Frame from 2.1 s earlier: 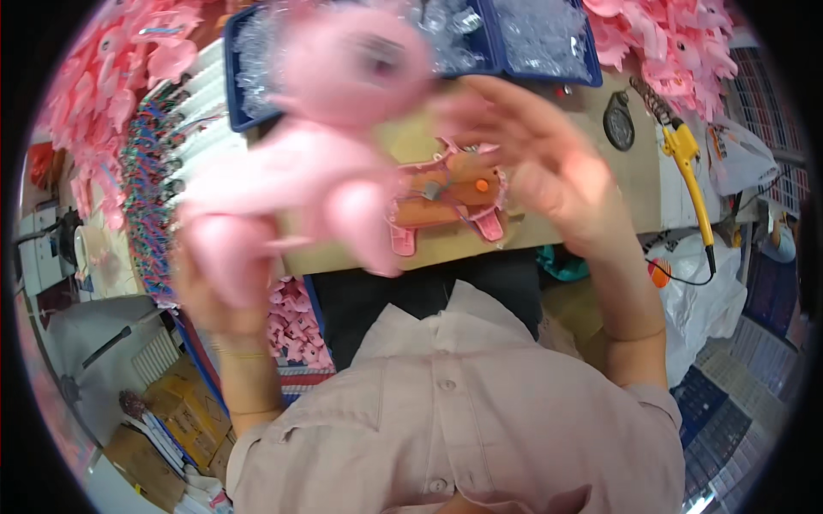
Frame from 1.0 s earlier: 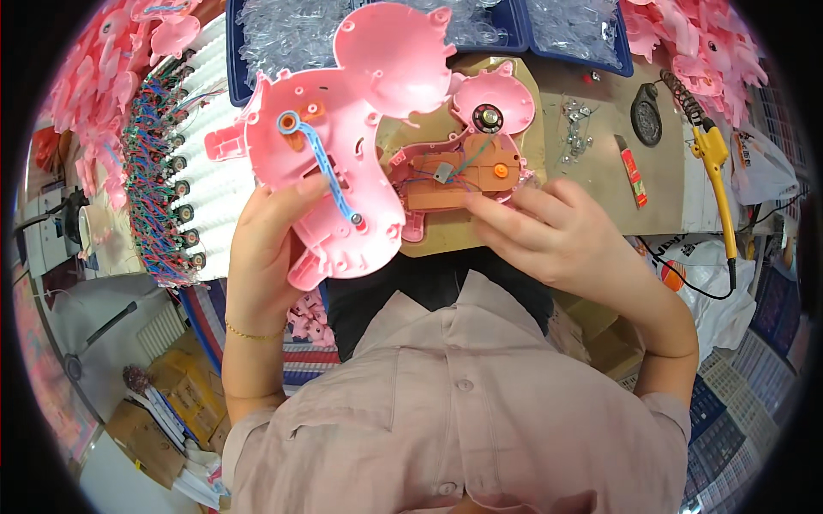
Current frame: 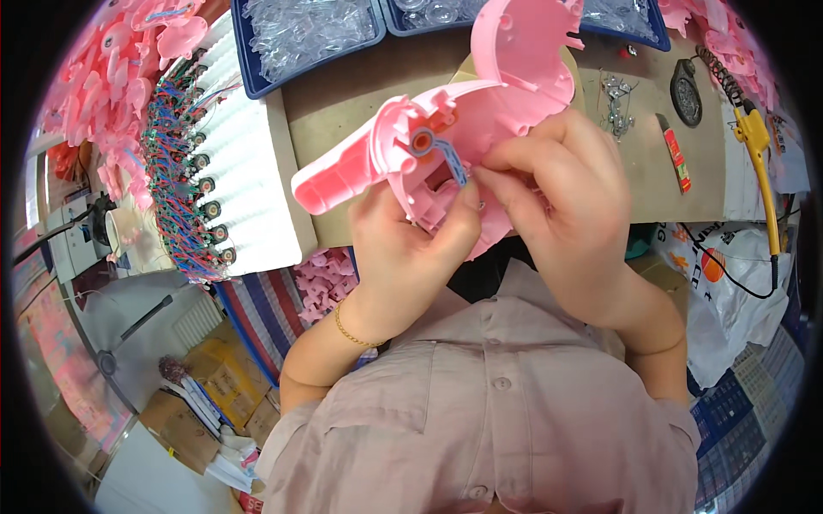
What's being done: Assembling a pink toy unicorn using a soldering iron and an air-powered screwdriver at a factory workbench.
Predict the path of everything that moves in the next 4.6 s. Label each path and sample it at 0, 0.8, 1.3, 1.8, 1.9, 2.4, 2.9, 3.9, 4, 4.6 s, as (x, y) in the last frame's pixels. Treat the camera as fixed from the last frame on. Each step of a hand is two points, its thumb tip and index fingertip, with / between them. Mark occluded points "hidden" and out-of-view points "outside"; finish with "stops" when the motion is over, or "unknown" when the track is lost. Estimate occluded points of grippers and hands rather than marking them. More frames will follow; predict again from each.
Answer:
pink unicorn shell half with blue link: (444, 135) (434, 123) (420, 132) (591, 150) (520, 113) (547, 129) (520, 135) (525, 160) (531, 147) (536, 142)
left hand: (472, 194)/(450, 156) (443, 186)/(427, 132) (435, 198)/(405, 131) (492, 153)/(533, 99) (504, 166)/(543, 135) (481, 194)/(490, 158) (492, 224)/(520, 179) (509, 181)/(507, 73) (506, 189)/(518, 79) (497, 191)/(529, 119)
right hand: (494, 179)/(495, 162) (572, 113)/(575, 95) (525, 87)/(544, 70) (566, 145)/(522, 81) (534, 207)/(479, 135) (574, 182)/(495, 101) (533, 187)/(499, 86) (527, 179)/(495, 122) (554, 173)/(540, 121) (574, 221)/(559, 231)

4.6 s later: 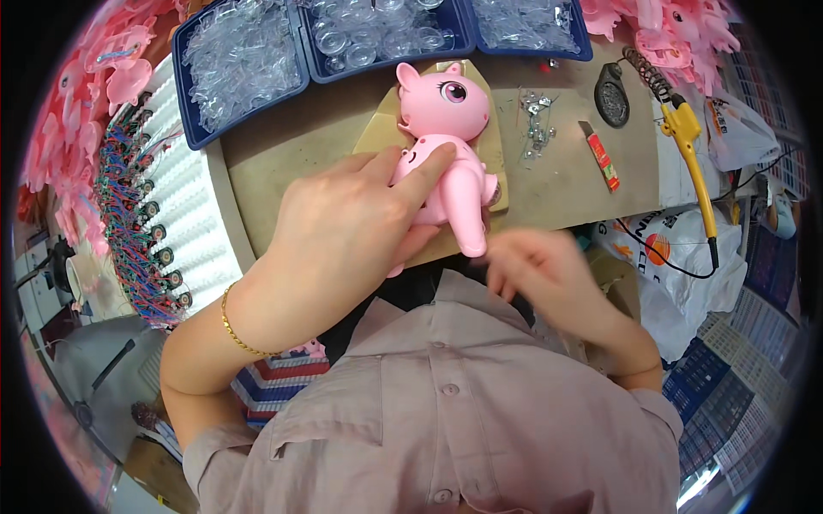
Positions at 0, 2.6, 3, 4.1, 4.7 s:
pink unicorn shell half with blue link: (447, 173) (464, 152) (466, 167) stops
air-powered screwdriver: hidden outside hidden (742, 73) hidden
left hand: (416, 223)/(439, 154) (467, 178)/(446, 111) (435, 166)/(446, 102) (433, 163)/(437, 110) (429, 158)/(440, 104)

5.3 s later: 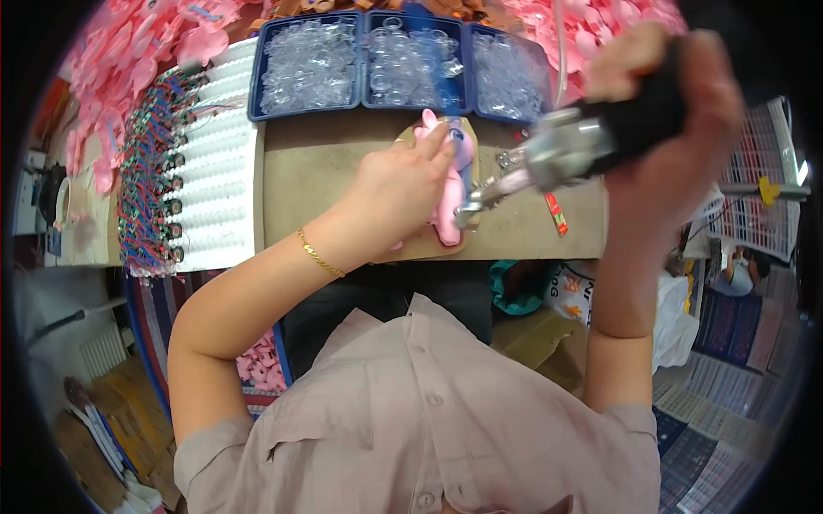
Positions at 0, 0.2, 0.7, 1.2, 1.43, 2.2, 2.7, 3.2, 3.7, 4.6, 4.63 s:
pink unicorn shell half with blue link: (451, 186) (422, 189) (422, 189) (422, 189) (422, 189) (413, 192) (413, 200) (412, 180) (418, 175) (435, 173) (434, 175)
air-powered screwdriver: (604, 135) (675, 79) (556, 82) (572, 28) (528, 44) (591, 94) (505, 37) (433, 6) (401, 7) (348, 14) (348, 14)
small clear plastic insert: hidden hidden hidden hidden hidden hidden hidden (363, 161) (412, 193) hidden hidden
left hand: (421, 184)/(443, 142) (411, 112)/(417, 103) (327, 55)/(319, 61) (316, 121)/(311, 117) (370, 271)/(372, 258) (395, 291)/(385, 296) (388, 292)/(381, 297) (348, 162)/(354, 154) (400, 218)/(394, 173) (389, 231)/(394, 200) (389, 232)/(395, 200)
right hand: (703, 69)/(645, 78) (698, 37)/(649, 37) outside outside outside (713, 31)/(672, 23) unknown

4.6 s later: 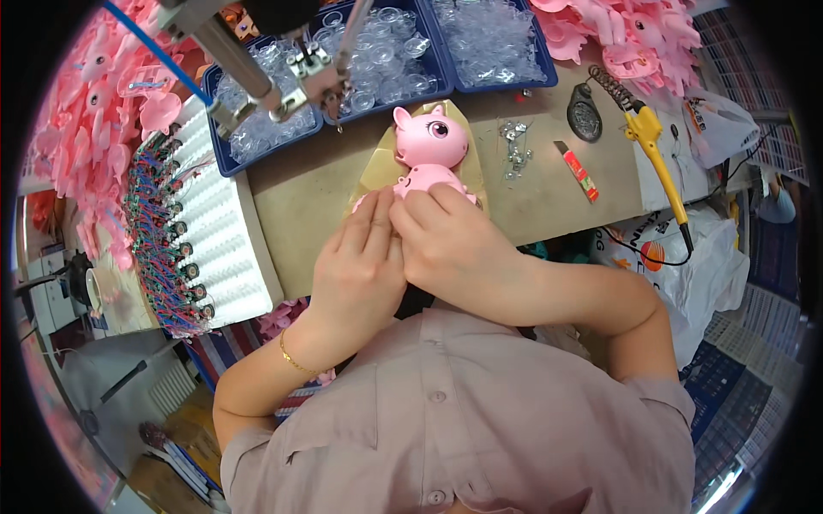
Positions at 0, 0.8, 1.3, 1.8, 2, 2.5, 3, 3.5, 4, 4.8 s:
pink unicorn shell half with blue link: (428, 177) (423, 169) (400, 252) (350, 238) (344, 226) (317, 258) (292, 225) (284, 216) (323, 247) (345, 274)
pink unicorn shell half with gearbox and speaker: hidden hidden (354, 247) (315, 241) (327, 230) (296, 261) (299, 233) (317, 223) (357, 273) (325, 272)
small clear plastic insert: hidden hidden hidden hidden hidden (389, 247) (374, 253) (338, 277) hidden hidden
left hand: (394, 251)/(392, 215) (401, 246)/(402, 195) (365, 307)/(350, 239) (239, 268)/(317, 211) (291, 257)/(330, 195) (230, 263)/(306, 178) (273, 286)/(305, 210) (357, 292)/(322, 211) (402, 296)/(344, 210) (280, 311)/(377, 253)
right hand: (428, 247)/(415, 224) (433, 225)/(423, 205) (467, 44)/(459, 35) (493, 40)/(486, 28) (469, 137)/(453, 104) (396, 242)/(383, 215) (373, 259)/(373, 237) (319, 278)/(327, 175) (403, 195)/(395, 148) (391, 270)/(330, 132)

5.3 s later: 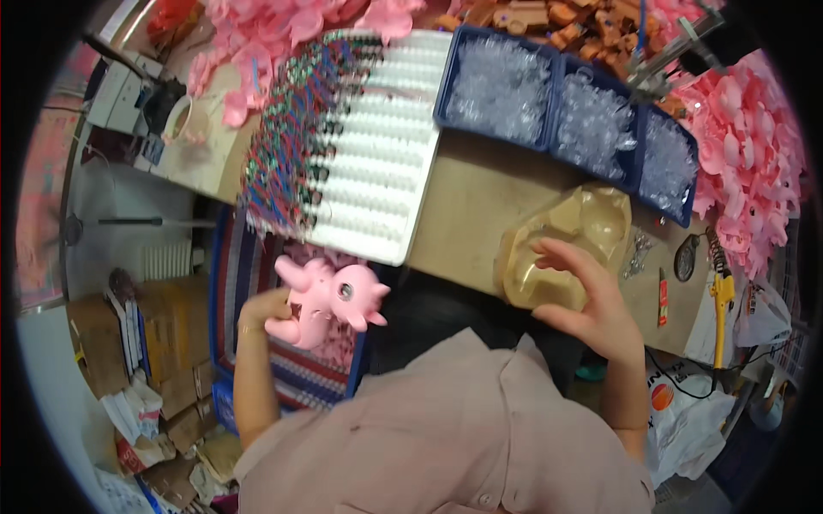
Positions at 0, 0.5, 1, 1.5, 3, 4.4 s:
brown plastic gearbox: hidden hidden hidden hidden (568, 234) (568, 251)
left hand: (301, 304)/(321, 304) (471, 384)/(502, 351) (664, 412)/(685, 339) (530, 14)/(514, 13) (560, 239)/(551, 205) (563, 272)/(556, 238)
right hand: (535, 315)/(539, 244) (652, 172)/(650, 159) (741, 148)/(744, 141) unknown

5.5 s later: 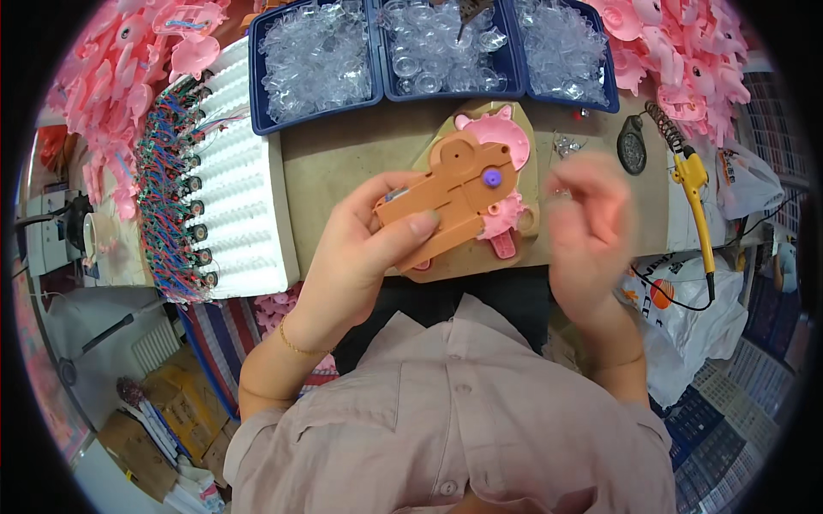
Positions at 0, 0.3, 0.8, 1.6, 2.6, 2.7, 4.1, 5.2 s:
brown plastic gearbox: (447, 199) (466, 203) (473, 213) (454, 211) (435, 216) (435, 216) (435, 216) hidden
colored wire harness with speaker: hidden hidden hidden hidden (150, 122) (138, 129) (377, 213) (417, 175)
left hand: (435, 214)/(436, 186) (452, 235)/(441, 191) (459, 239)/(457, 193) (450, 233)/(430, 190) (140, 118)/(151, 96) (128, 126)/(138, 102) (378, 271)/(376, 200) (370, 212)/(369, 208)
right hand: (546, 192)/(552, 181) (645, 513)/outside (622, 513)/outside (553, 178)/(546, 158) (523, 239)/(532, 251) (525, 243)/(532, 255) (456, 205)/(452, 186) (387, 215)/(398, 208)

